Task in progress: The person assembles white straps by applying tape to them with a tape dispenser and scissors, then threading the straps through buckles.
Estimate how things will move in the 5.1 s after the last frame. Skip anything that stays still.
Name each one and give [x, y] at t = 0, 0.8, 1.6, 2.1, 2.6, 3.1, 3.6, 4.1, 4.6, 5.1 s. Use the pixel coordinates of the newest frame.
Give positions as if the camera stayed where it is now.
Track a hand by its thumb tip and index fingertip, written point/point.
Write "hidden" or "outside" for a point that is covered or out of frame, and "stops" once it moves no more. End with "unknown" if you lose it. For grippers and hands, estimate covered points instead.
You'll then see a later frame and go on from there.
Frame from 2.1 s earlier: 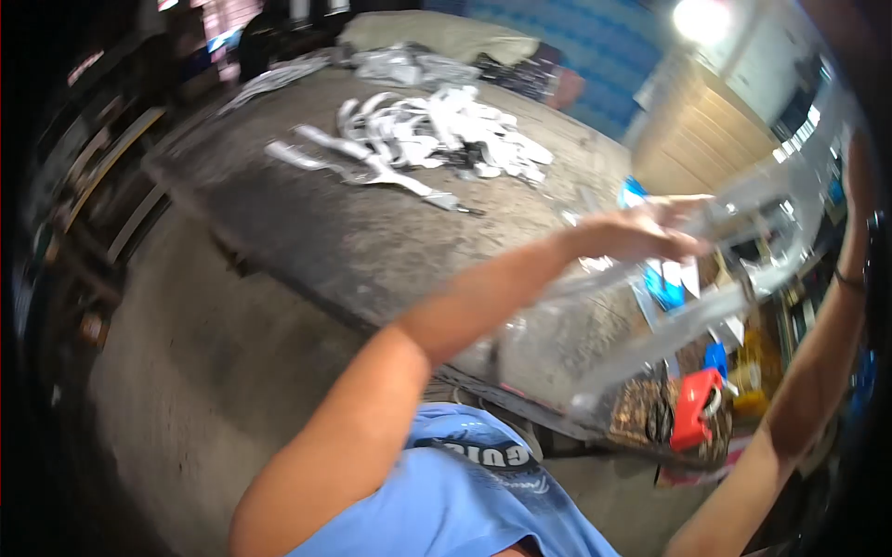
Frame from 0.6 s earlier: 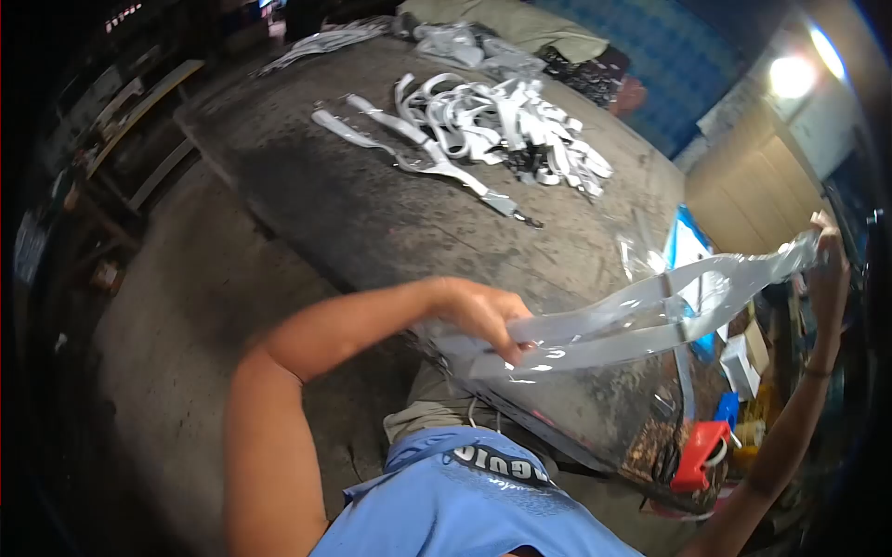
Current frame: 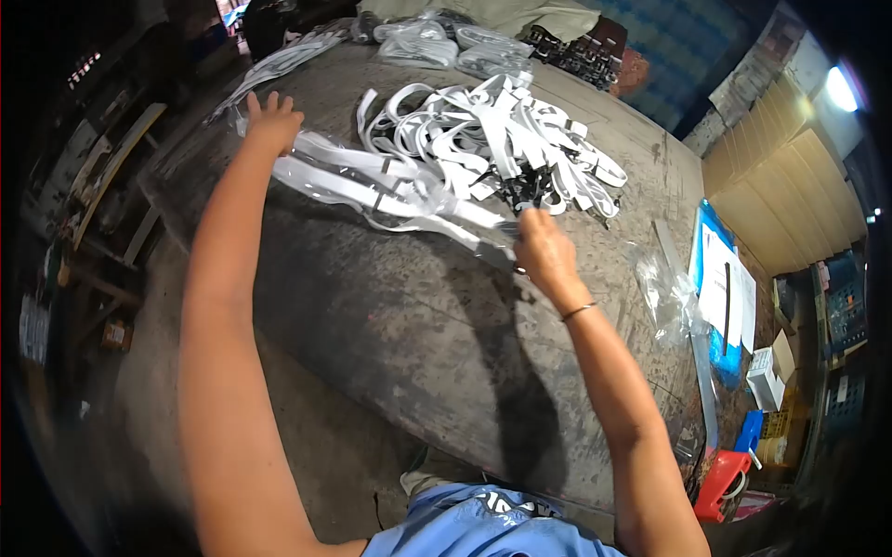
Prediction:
white suspenders in clear sleeve: [390, 188] [426, 191] stops
clear plastic sleeve: hidden [697, 344] [693, 350] [692, 397] [643, 419] [642, 430] [645, 428] [655, 429] stops
black scissors: [693, 476] [693, 476] [693, 476] [693, 476] [693, 476] [682, 484] [684, 510] [665, 508] stops
left hand: [281, 156]/[296, 128] [479, 378]/[492, 363] [501, 391]/[498, 373] [549, 384]/[551, 366] [692, 430]/[694, 424] [681, 467]/[669, 470] [683, 479]/[671, 475] [695, 479]/[686, 476] [690, 486]/[681, 483] [690, 486]/[682, 483]
right hand: [522, 241]/[528, 229] [708, 396]/[713, 396] [718, 396]/[725, 402] [794, 373]/[793, 371] [645, 450]/[644, 446] [680, 502]/[697, 491] [690, 510]/[693, 496] [664, 526]/[669, 497] [652, 516]/[668, 498] [657, 522]/[669, 502]

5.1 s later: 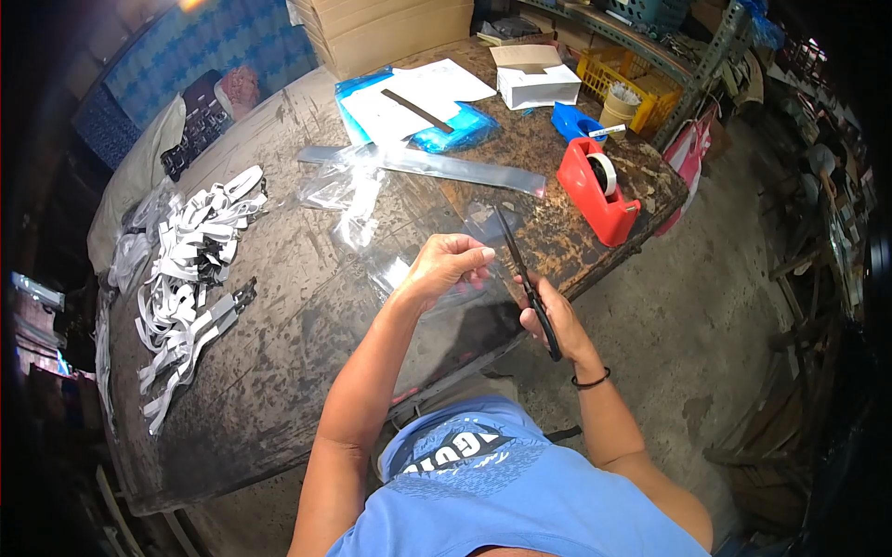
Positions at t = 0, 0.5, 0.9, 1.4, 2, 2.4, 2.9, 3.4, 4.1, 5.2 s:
clear plastic sleeve: [394, 273] [394, 272] [397, 273] [393, 269] [392, 269] [384, 274] [355, 314] [267, 327] [325, 257] [325, 257]
black scissors: [531, 290] [534, 287] [535, 285] [545, 262] [552, 257] [548, 237] stops
left hand: [490, 252]/[486, 259] [499, 252]/[494, 260] [503, 254]/[497, 262] [500, 247]/[495, 256] [484, 234]/[481, 247] [473, 250]/[472, 261] [409, 358]/[411, 352] [220, 389]/[213, 389] [216, 351]/[202, 326] [396, 234]/[387, 187]
right hand: [514, 312]/[522, 277] [520, 315]/[524, 278] [522, 309]/[526, 272] [528, 277]/[537, 258] [537, 269]/[561, 229] [534, 244]/[546, 209] [576, 160]/[572, 160] [414, 219]/[421, 218] [518, 182]/[526, 165] [484, 144]/[487, 144]

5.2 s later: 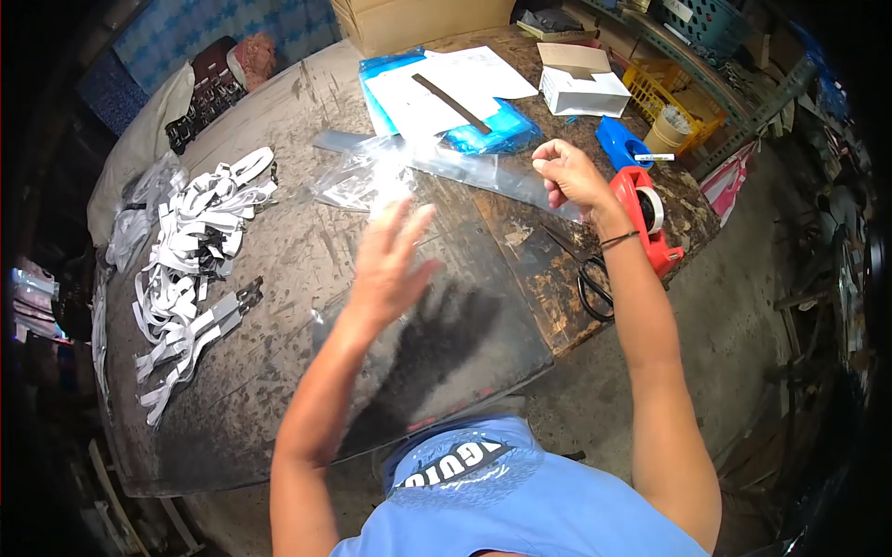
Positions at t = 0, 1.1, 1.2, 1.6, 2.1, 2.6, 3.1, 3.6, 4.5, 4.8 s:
clear plastic sleeve: [467, 170] [452, 179] [447, 186] [421, 204] [433, 217] [439, 219] [446, 215] stops
black scissors: [587, 273] [587, 273] [587, 273] [586, 268] [585, 271] [593, 275] [572, 283] stops
left hand: [427, 260]/[423, 211] [514, 217]/[501, 209] [515, 223]/[506, 217] [493, 205]/[496, 211] [506, 222]/[508, 230] [512, 228]/[516, 238] [532, 225]/[532, 239] [533, 222]/[532, 238] [538, 222]/[535, 238] [542, 228]/[537, 241]
right hand: [534, 165]/[537, 164] [534, 193]/[532, 175] [527, 204]/[525, 187] [590, 266]/[595, 238] [599, 288]/[604, 250] [581, 287]/[591, 256] [568, 300]/[560, 267] [561, 304]/[560, 264] stops

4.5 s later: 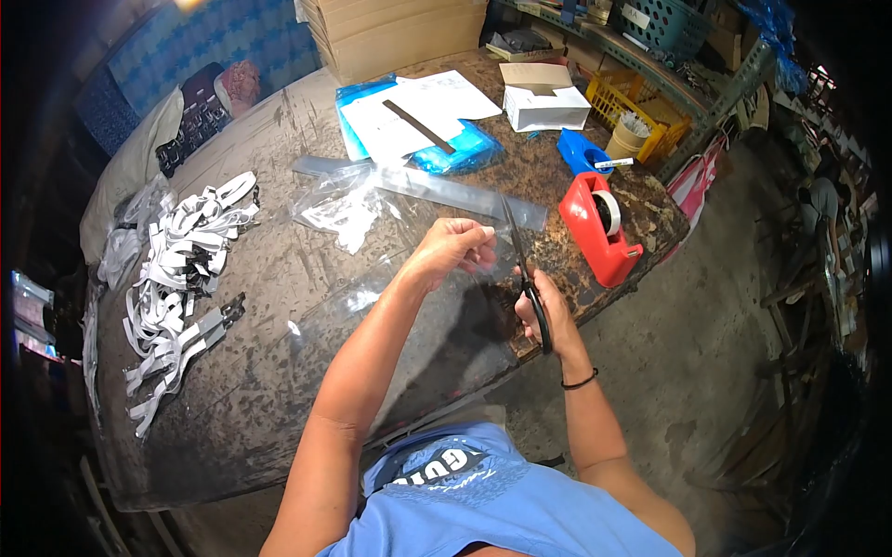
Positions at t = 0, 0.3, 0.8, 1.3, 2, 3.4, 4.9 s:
clear plastic sleeve: [407, 227] [410, 228] [413, 227] [407, 229] [397, 246] [299, 388] [307, 373]
black scissors: [527, 281] [527, 279] [528, 277] [538, 262] [553, 272] stops
left hand: [490, 229]/[490, 244] [494, 234]/[492, 246] [496, 234]/[494, 246] [488, 231]/[488, 244] [484, 267]/[480, 264] [193, 454]/[186, 436] [166, 283]/[169, 289]
right hand: [512, 303]/[521, 274] [514, 299]/[522, 273] [516, 297]/[522, 269] [531, 285]/[554, 254] [537, 248]/[536, 237] [386, 329]/[374, 307] [362, 317]/[366, 288]

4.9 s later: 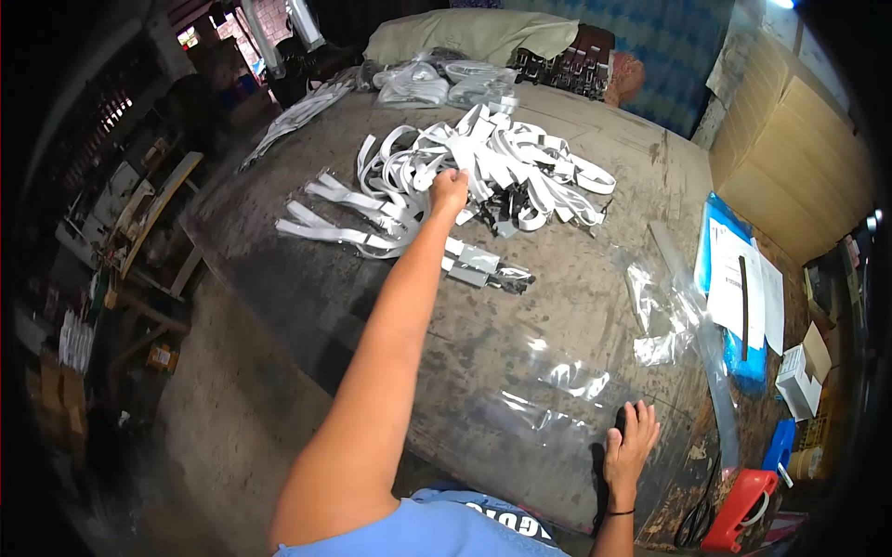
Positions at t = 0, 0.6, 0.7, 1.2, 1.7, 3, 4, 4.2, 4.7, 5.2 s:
clear plastic sleeve: [523, 409] [523, 409] [523, 409] [523, 409] [523, 409] [523, 409] [523, 409] [523, 409] [601, 409] [609, 398]
white Y-shaped suspenders: [460, 167] [475, 122] [483, 103] [533, 202] [531, 248] [562, 486] [586, 469] [603, 482] [612, 504] [605, 507]
left hand: [463, 172]/[458, 177] [458, 77]/[457, 82] [461, 62]/[460, 68] [529, 165]/[537, 163] [338, 131]/[380, 112] [402, 410]/[419, 401] [523, 414]/[533, 389] [547, 408]/[553, 387] [607, 414]/[613, 384] [614, 403]/[617, 371]
right hand: [611, 427]/[630, 405] [631, 419]/[641, 401] [649, 397]/[659, 377] [582, 257]/[589, 233] [679, 405]/[683, 377] [676, 516]/[688, 501] [654, 457]/[667, 446] [692, 483]/[710, 464] [716, 497]/[737, 479] [711, 506]/[718, 490]

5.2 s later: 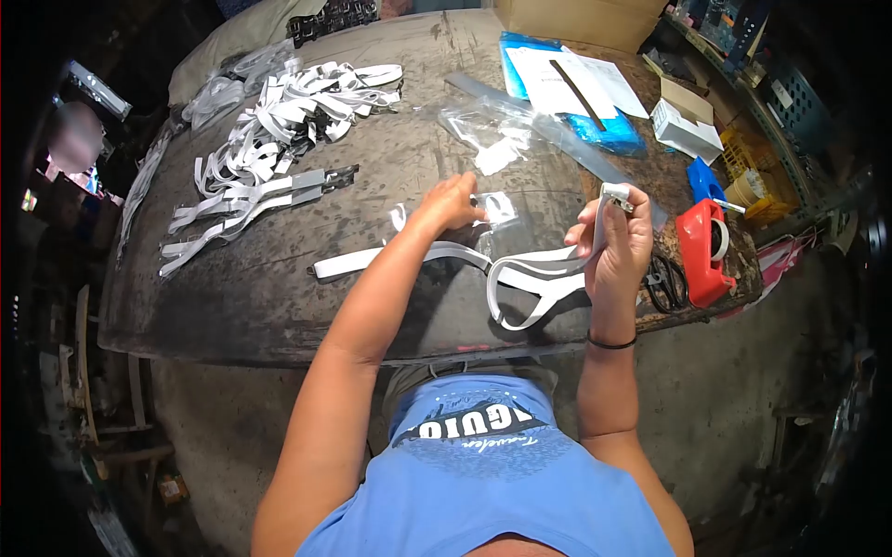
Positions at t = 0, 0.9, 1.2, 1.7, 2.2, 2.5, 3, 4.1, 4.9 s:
clear plastic sleeve: [477, 213] [190, 258] [266, 271] [394, 294] [405, 299] [406, 301] [397, 312] [406, 301] [410, 297]
white Y-shaped suspenders: [505, 272] [461, 310] [448, 291] [453, 302] [443, 311] [442, 311] [431, 328] [443, 312] [442, 316]
left hand: [484, 214]/[469, 188] [80, 195]/[83, 181] [309, 247]/[319, 250] [382, 273]/[379, 280] [394, 266]/[399, 257] [400, 263]/[397, 265] [401, 268]/[397, 266] [407, 262]/[407, 257] [413, 254]/[409, 263]
right hand: [614, 202]/[613, 190] [409, 259]/[415, 260] [412, 223]/[409, 214] [416, 232]/[404, 222] [402, 256]/[406, 242] [405, 255]/[410, 244] [400, 259]/[405, 250] [410, 251]/[414, 238] [416, 246]/[426, 238]

